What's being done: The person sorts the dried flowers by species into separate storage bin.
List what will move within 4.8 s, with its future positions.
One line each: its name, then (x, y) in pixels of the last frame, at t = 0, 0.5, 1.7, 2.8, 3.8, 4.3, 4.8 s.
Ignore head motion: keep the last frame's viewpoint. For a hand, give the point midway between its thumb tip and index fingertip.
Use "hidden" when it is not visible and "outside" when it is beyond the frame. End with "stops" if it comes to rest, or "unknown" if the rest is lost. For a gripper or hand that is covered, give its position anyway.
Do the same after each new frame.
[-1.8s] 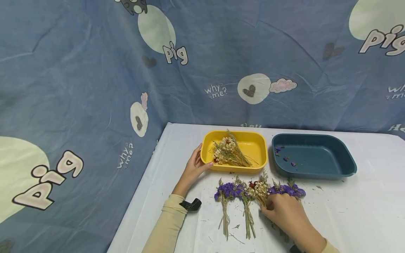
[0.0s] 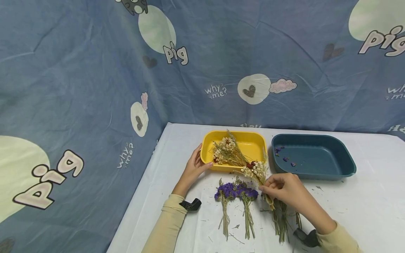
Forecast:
white and red dried flower bunch: (258, 175) (259, 166) (250, 146) (243, 145) stops
right hand: (255, 188) (255, 178) (247, 157) (242, 154) (243, 159) (244, 145) (273, 126)

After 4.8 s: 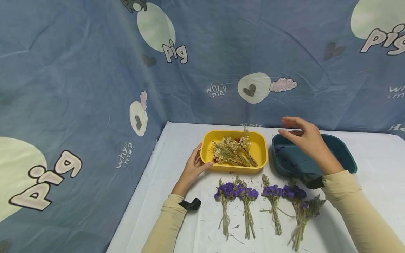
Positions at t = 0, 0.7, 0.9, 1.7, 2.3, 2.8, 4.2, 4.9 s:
purple dried flower bunch: (224, 197) (224, 197) (224, 197) (224, 197) (224, 197) (225, 197) (227, 191) (226, 187)
right hand: (273, 125) (321, 142) (330, 146) (337, 163) stops

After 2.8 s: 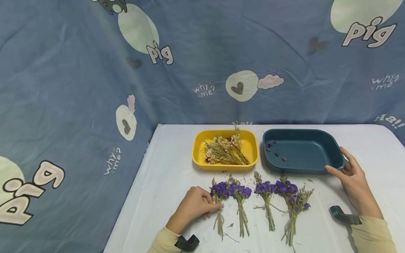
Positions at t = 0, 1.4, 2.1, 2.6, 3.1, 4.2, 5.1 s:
purple dried flower bunch: (219, 197) (220, 191) (219, 187) (217, 185) (222, 185) (242, 174) (263, 153)
purple dried flower bunch: (240, 195) (240, 195) (232, 192) (230, 189) (233, 187) (258, 193) (258, 193)
left hand: (213, 207) (213, 199) (211, 196) (208, 197) (212, 198) (232, 184) (252, 161)

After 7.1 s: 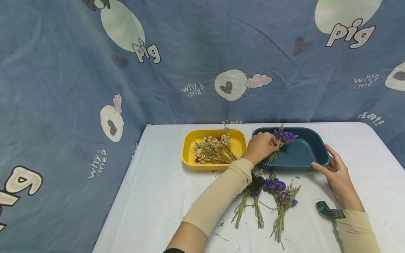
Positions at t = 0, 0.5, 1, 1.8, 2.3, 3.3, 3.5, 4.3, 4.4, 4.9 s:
purple dried flower bunch: (247, 193) (247, 193) (247, 193) (247, 193) (247, 193) (247, 193) (247, 190) (246, 186) (246, 186) (245, 182)
left hand: (271, 146) (269, 153) (270, 148) (260, 148) (247, 159) (238, 199) (239, 202) (238, 199) (238, 199) (236, 195)

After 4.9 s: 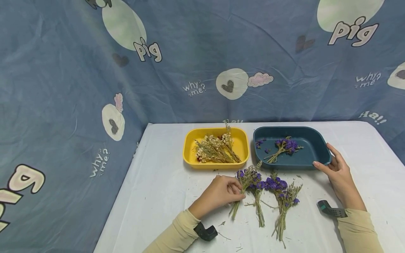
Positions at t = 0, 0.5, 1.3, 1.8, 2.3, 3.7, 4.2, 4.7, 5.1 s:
purple dried flower bunch: (247, 181) (246, 177) (253, 163) (257, 154) (261, 147) (285, 131) (284, 137) (285, 144) (285, 144)
left hand: (238, 194) (237, 189) (243, 176) (248, 168) (252, 158) (271, 141) (267, 146) (267, 151) (271, 149)

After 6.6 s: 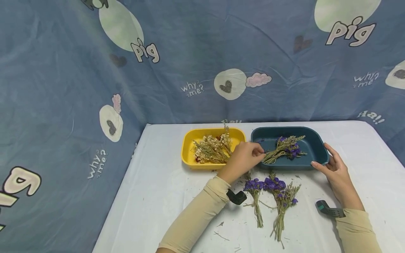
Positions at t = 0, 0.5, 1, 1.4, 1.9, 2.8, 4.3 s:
left hand: (259, 155) (256, 172) (252, 184) (252, 197) (250, 201) (244, 197) (244, 200)

